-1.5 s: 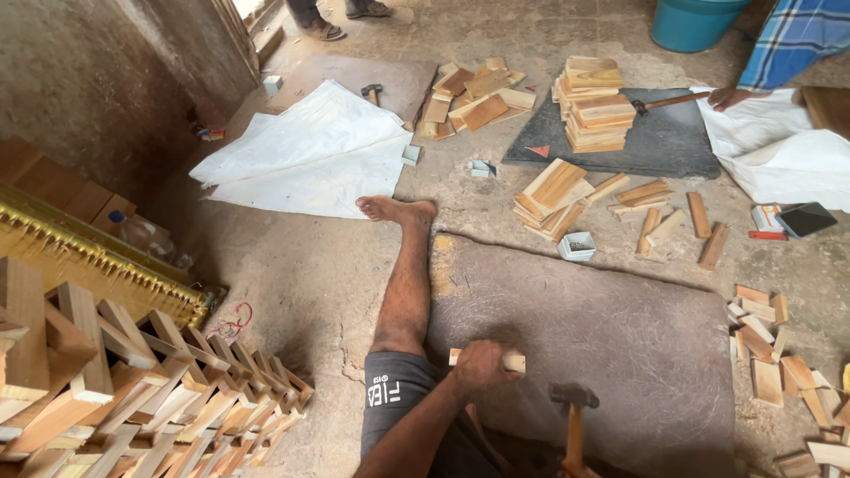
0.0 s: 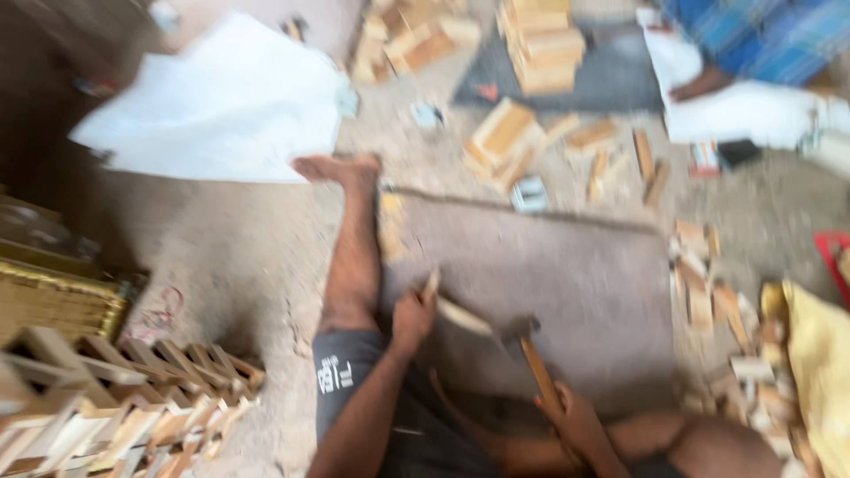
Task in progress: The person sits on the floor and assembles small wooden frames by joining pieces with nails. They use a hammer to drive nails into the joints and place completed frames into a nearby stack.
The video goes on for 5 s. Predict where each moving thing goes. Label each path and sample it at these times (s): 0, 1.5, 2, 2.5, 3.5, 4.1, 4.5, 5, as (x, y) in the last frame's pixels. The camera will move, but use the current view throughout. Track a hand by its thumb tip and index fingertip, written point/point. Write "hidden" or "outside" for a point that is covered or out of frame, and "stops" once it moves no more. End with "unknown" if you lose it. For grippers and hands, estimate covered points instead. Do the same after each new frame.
hammer with wooden handle: (537, 365) (562, 363) stops
joined wooden frame piece: (454, 311) (469, 314) (469, 314) (469, 314) (469, 314) (420, 304) (445, 274) (455, 294)
short wooden block: hidden hidden hidden hidden (680, 309) (603, 322) (493, 302) (485, 297)
left hand: (434, 289)/(421, 292) (386, 318)/(378, 307) (387, 307)/(382, 298) (379, 304)/(372, 297) (413, 300)/(407, 292) (414, 264)/(426, 253) (483, 278)/(479, 253) (499, 311)/(500, 285)
right hand: (535, 399)/(544, 394) (733, 153)/(736, 150) outside outside (692, 315)/(715, 303) (600, 334)/(605, 313) (494, 314)/(499, 292) (497, 311)/(500, 291)

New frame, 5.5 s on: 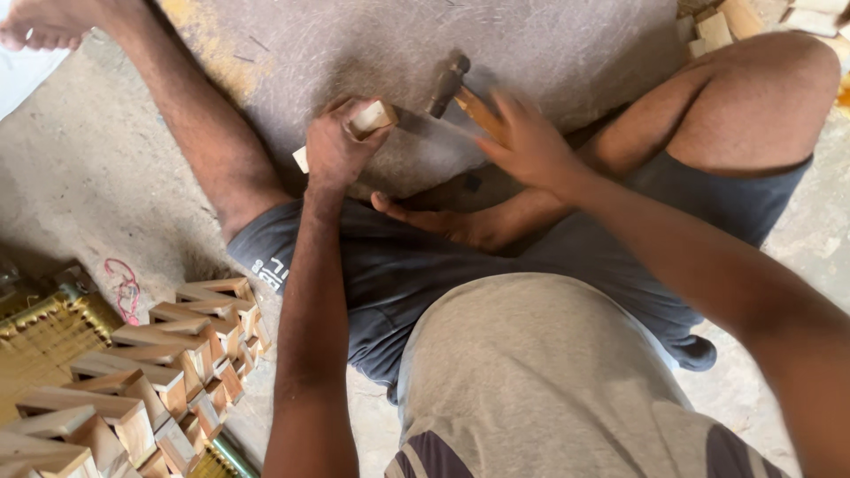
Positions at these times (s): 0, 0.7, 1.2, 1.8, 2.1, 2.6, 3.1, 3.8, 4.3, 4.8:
hammer with wooden handle: (489, 122) (452, 102) (516, 183) (507, 188) (507, 188) (507, 188) (495, 197) (480, 209) (468, 179) (445, 139)
joined wooden frame piece: (339, 139) (340, 134) (360, 125) (365, 130) (365, 130) (365, 130) (365, 130) (326, 126) (326, 132) (326, 124)
short wooden block: (373, 117) (375, 112) (338, 112) (409, 102) (409, 102) (409, 102) (386, 103) (355, 103) (352, 108) (356, 99)
long wooden strip: outside outside outside outside outside (538, 0) (381, 154) (334, 119) (335, 121) (337, 115)
left hand: (389, 128)/(378, 99) (389, 129)/(371, 104) (346, 137)/(324, 109) (303, 112)/(300, 88) (302, 90)/(295, 75) (286, 100)/(286, 88) (375, 132)/(364, 90) (371, 119)/(351, 86) stops
right hand: (470, 146)/(482, 115) (488, 167)/(498, 142) (528, 224)/(535, 221) outside outside (579, 51)/(552, 51) (438, 196)/(427, 188) (434, 180)/(436, 154) (448, 179)/(458, 158) (422, 142)/(430, 133)

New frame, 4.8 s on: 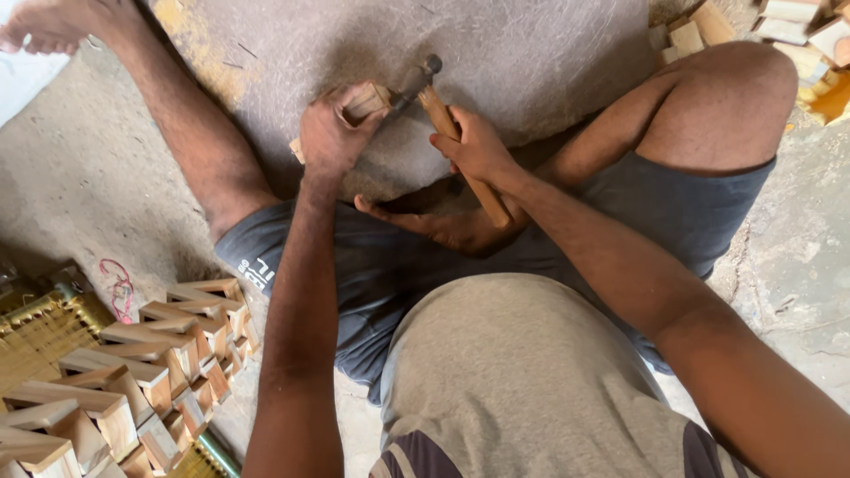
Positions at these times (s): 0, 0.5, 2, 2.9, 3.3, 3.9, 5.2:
hammer with wooden handle: (453, 139) (471, 128) (500, 151) (483, 133) (453, 156) (471, 149) (467, 156)
joined wooden frame piece: (337, 126) (347, 123) (350, 148) (356, 135) (357, 143) (358, 144) (357, 135)
short wooden block: (367, 101) (378, 100) (379, 128) (386, 118) (385, 124) (387, 127) (385, 116)
long wooden strip: (349, 113) (352, 113) (347, 157) (353, 142) (351, 149) (352, 152) (354, 139)
left hand: (383, 115)/(368, 84) (390, 117)/(361, 72) (391, 150)/(377, 131) (394, 139)/(374, 116) (392, 147)/(381, 127) (397, 150)/(383, 127) (396, 134)/(376, 117)
right hand: (431, 141)/(439, 133) (439, 158)/(442, 141) (486, 172)/(495, 167) (463, 149)/(473, 148) (437, 171)/(445, 172) (453, 163)/(463, 163) (445, 156)/(451, 157)

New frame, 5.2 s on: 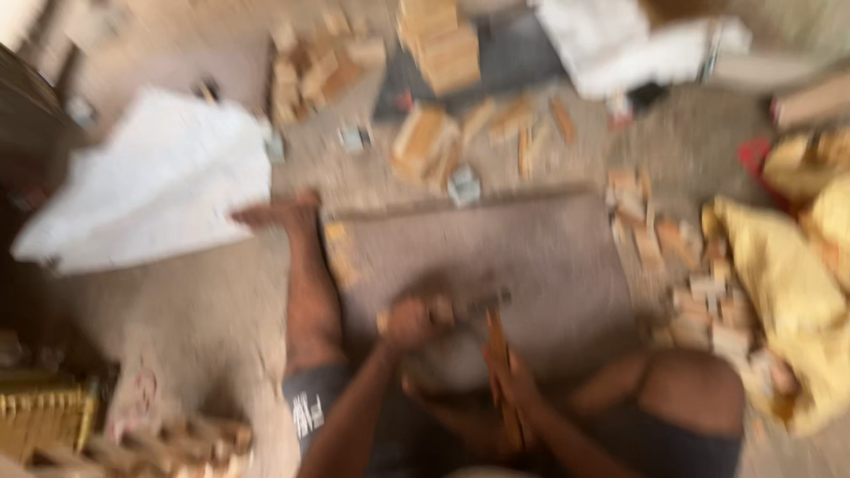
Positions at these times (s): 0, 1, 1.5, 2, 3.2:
hammer with wooden handle: (501, 353) (497, 338) (503, 317) (484, 309) (513, 422)
joined wooden frame piece: (413, 317) (413, 307) (412, 308) (410, 315) (404, 347)
short wooden block: (440, 311) (440, 303) (438, 304) hidden (419, 302)
long wooden strip: (422, 312) (424, 303) (422, 304) hidden (450, 342)
left hand: (449, 322)/(438, 306) (449, 315)/(447, 294) (448, 314)/(441, 294) (450, 314)/(444, 284) (411, 352)/(393, 340)
right hand: (485, 347)/(486, 353) (483, 348)/(485, 355) (493, 340)/(497, 330) (484, 333)/(490, 321) (459, 391)/(449, 363)

